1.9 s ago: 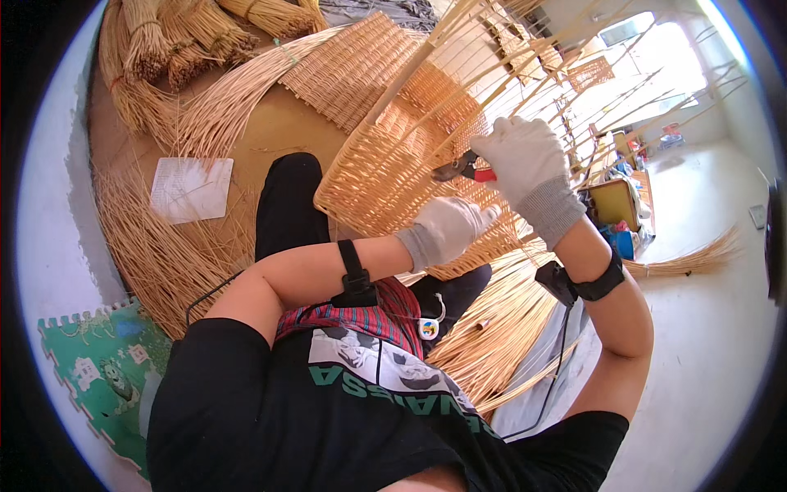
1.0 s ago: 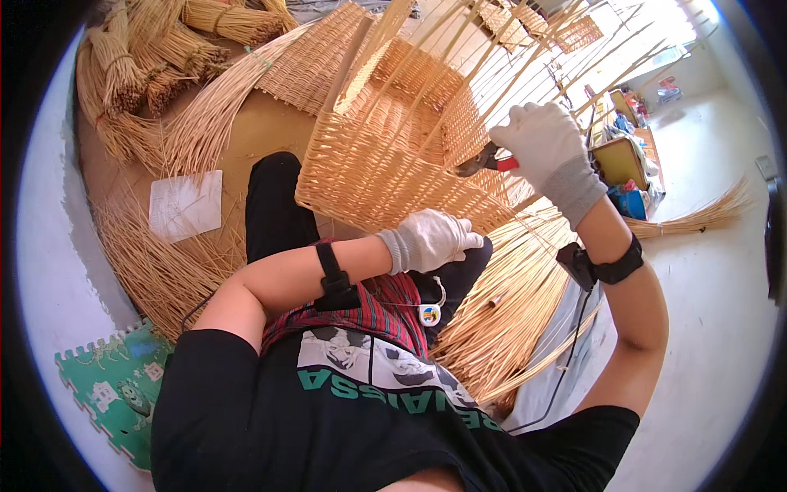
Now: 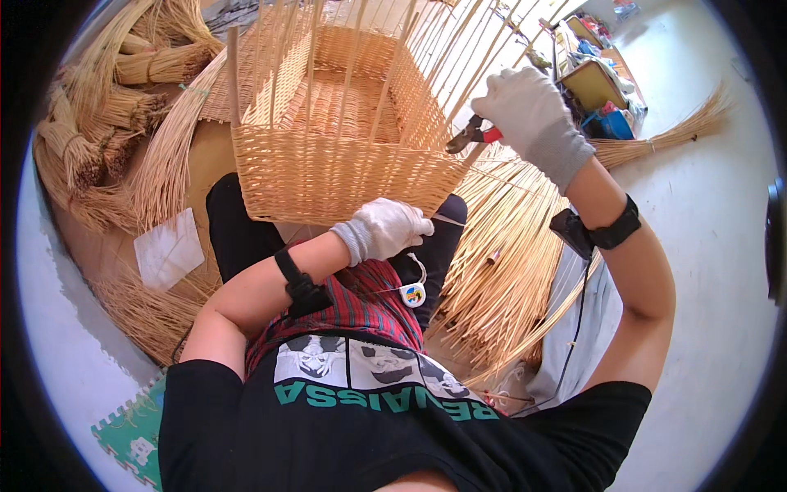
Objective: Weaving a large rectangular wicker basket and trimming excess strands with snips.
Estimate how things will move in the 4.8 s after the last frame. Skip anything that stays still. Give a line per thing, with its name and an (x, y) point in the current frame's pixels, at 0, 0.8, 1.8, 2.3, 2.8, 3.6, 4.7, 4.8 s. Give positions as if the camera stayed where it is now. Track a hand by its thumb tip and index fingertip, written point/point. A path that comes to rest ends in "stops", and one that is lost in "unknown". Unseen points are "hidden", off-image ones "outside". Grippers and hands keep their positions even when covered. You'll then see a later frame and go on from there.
large rectangular wicker basket: (344, 129) (351, 130) (378, 129) (356, 132) (350, 132) (355, 109) (307, 151) (305, 156)
red-handled snips: (476, 134) (502, 157) (496, 146) (499, 144) (497, 151) (462, 206) (283, 170) (275, 156)
left hand: (419, 244)/(424, 234) (438, 161)/(433, 157) (433, 160)/(435, 155) (427, 160)/(429, 155) (424, 164)/(436, 149) (463, 162)/(470, 149) (180, 159)/(182, 153) (182, 160)/(183, 152)
right hand: (501, 118)/(493, 109) (534, 144)/(517, 131) (520, 137)/(503, 118) (527, 130)/(510, 113) (523, 140)/(510, 135) (441, 205)/(437, 210) (299, 189)/(294, 148) (292, 172)/(282, 133)

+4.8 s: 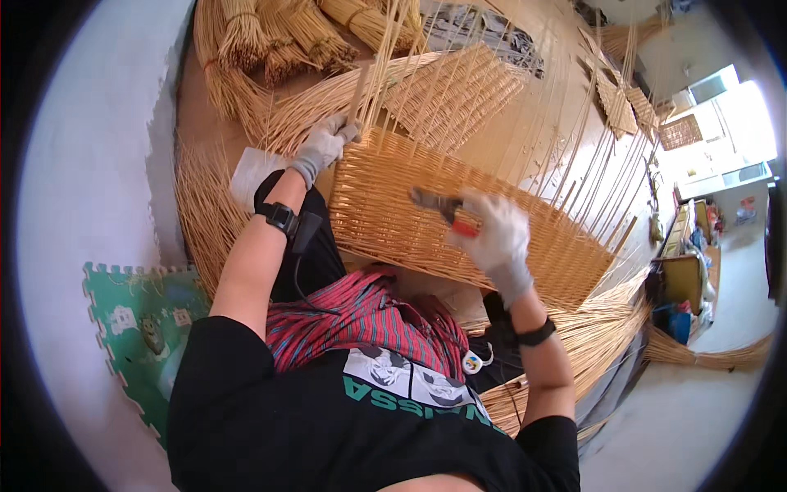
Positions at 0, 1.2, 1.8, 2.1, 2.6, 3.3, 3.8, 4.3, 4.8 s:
red-handled snips: (449, 209) (438, 154) (468, 167) (503, 171) (507, 175) (490, 177) (513, 190) (536, 204) (533, 201)
left hand: (354, 132)/(357, 125) (355, 148)/(364, 138) (353, 148)/(362, 138) (352, 148)/(361, 138) (352, 147)/(358, 137) (445, 185)/(438, 184) (441, 195)/(445, 185) (431, 200)/(443, 187) (435, 202)/(439, 185)
right hand: (453, 233)/(468, 197) (456, 143)/(451, 140) (491, 161)/(484, 158) (520, 166)/(508, 159) (528, 180)/(519, 166) (511, 179)/(503, 169) (531, 191)/(523, 179) (557, 204)/(544, 194) (550, 201)/(539, 191)

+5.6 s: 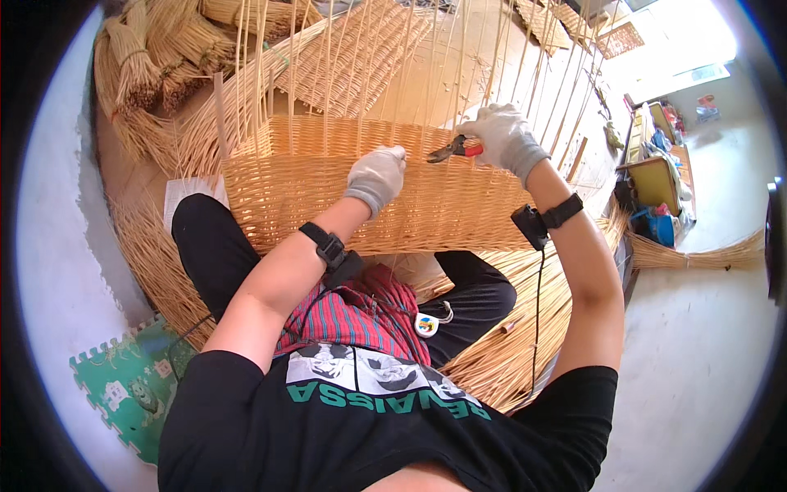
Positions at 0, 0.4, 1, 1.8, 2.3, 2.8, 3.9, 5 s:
large rectangular wicker basket: (369, 191) (368, 192) (387, 191) (329, 170) (316, 163) (298, 165) (304, 160) (309, 167)
red-handled snips: (457, 148) (452, 149) (546, 230) (460, 240) (397, 246) (353, 121) (403, 137) (468, 162)
left hand: (404, 163)/(401, 162) (402, 163)/(401, 155) (401, 189)/(403, 161) (264, 146)/(270, 124) (299, 131)/(286, 124) (305, 125)/(293, 131) (336, 141)/(337, 124) (340, 146)/(346, 139)
right hand: (480, 157)/(465, 133) (473, 156)/(461, 133) (538, 219)/(535, 224) (432, 242)/(445, 240) (403, 268)/(414, 229) (372, 133)/(368, 103) (420, 131)/(416, 118) (488, 167)/(483, 148)

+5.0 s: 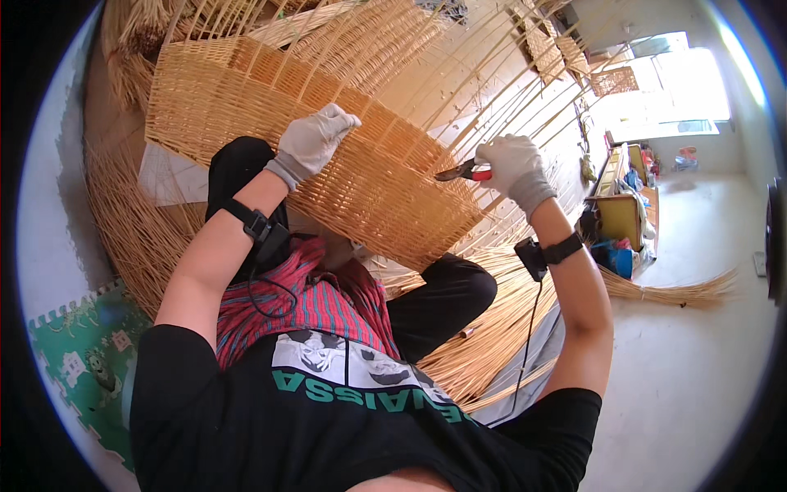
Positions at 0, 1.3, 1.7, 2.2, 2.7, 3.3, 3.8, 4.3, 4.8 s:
large rectangular wicker basket: (314, 145) (336, 150) (338, 151) (340, 154) (335, 153) (335, 153) (334, 155) (340, 156) (335, 150)
red-handled snips: (467, 171) (475, 190) (472, 190) (476, 190) (490, 186) (484, 222) (424, 214) (488, 216) (508, 213)
left hand: (349, 131)/(357, 126) (429, 188)/(431, 182) (426, 180)/(420, 175) (435, 187)/(429, 181) (424, 194)/(422, 190) (443, 193)/(439, 189) (396, 165)/(396, 165) (427, 208)/(442, 182) (412, 187)/(434, 177)
right hand: (485, 179)/(484, 160) (494, 201)/(494, 183) (492, 206)/(494, 181) (491, 199)/(500, 186) (487, 203)/(509, 186) (464, 230)/(471, 229) (411, 232)/(455, 215) (487, 234)/(509, 216) (524, 224)/(523, 200)

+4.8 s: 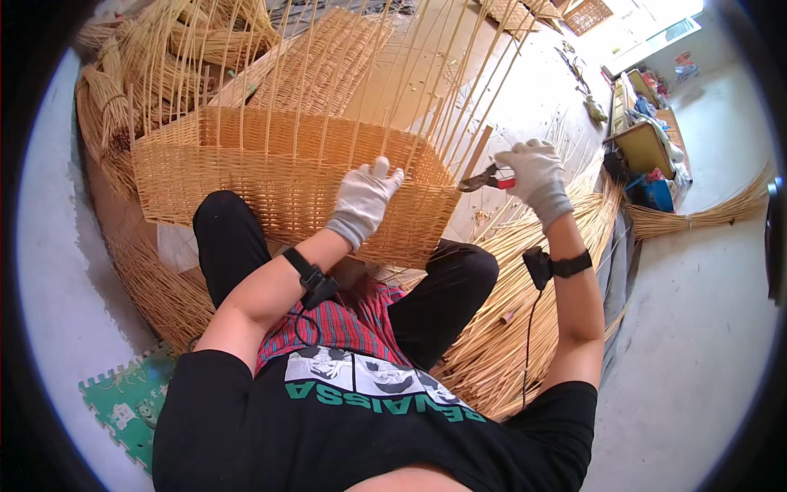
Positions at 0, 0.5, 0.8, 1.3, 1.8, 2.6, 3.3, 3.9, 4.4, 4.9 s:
large rectangular wicker basket: (295, 178) (301, 180) (297, 178) (282, 196) (269, 285) (416, 232) (384, 181) (377, 187) (370, 188) (355, 185)
red-handled snips: (491, 178) (482, 180) (516, 188) (437, 195) (417, 245) (486, 350) (413, 271) (387, 136) (378, 110) (402, 123)
left hand: (380, 186)/(401, 169) (416, 209)/(443, 180) (432, 206)/(436, 186) (250, 133)/(252, 129) (126, 377)/(131, 263) (318, 210)/(315, 170) (322, 134)/(325, 113) (329, 132)/(325, 112) (380, 206)/(405, 193) (360, 266)/(369, 248)
right hand: (512, 184)/(502, 159) (504, 178)/(495, 162) (519, 197)/(530, 190) (408, 210)/(415, 211) (376, 266)/(392, 264) (455, 338)/(474, 336) (425, 297)/(430, 247) (419, 138)/(417, 123) (427, 123)/(376, 62) (440, 114)/(416, 98)

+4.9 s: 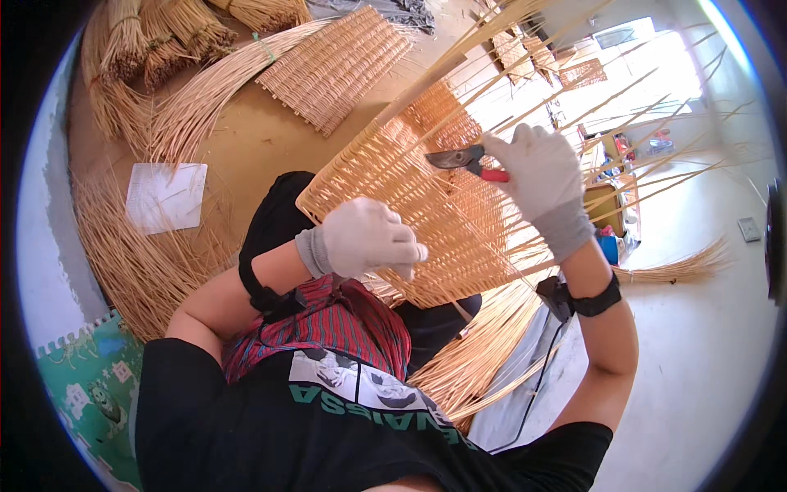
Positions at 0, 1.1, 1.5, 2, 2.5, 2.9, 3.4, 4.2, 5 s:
large rectangular wicker basket: (412, 197) (411, 188) (415, 186) (422, 187) (421, 188) (424, 192) (433, 194) (404, 189) (471, 135)
red-handled snips: (472, 160) (499, 207) (482, 207) (505, 226) (515, 239) (515, 250) (524, 256) (438, 348) (362, 364)
left hand: (402, 269)/(412, 254) (467, 279)/(498, 251) (490, 279)/(491, 269) (486, 317)/(485, 306) (485, 308)/(489, 304) (476, 320)/(484, 319) (480, 305)/(489, 303) (339, 266)/(333, 264) (406, 151)/(399, 158)
right hand: (504, 163)/(493, 145) (522, 207)/(520, 196) (508, 217)/(510, 203) (525, 237)/(527, 218) (535, 248)/(536, 230) (538, 257)/(543, 245) (545, 255)/(545, 243) (422, 340)/(420, 346) (352, 367)/(369, 370)

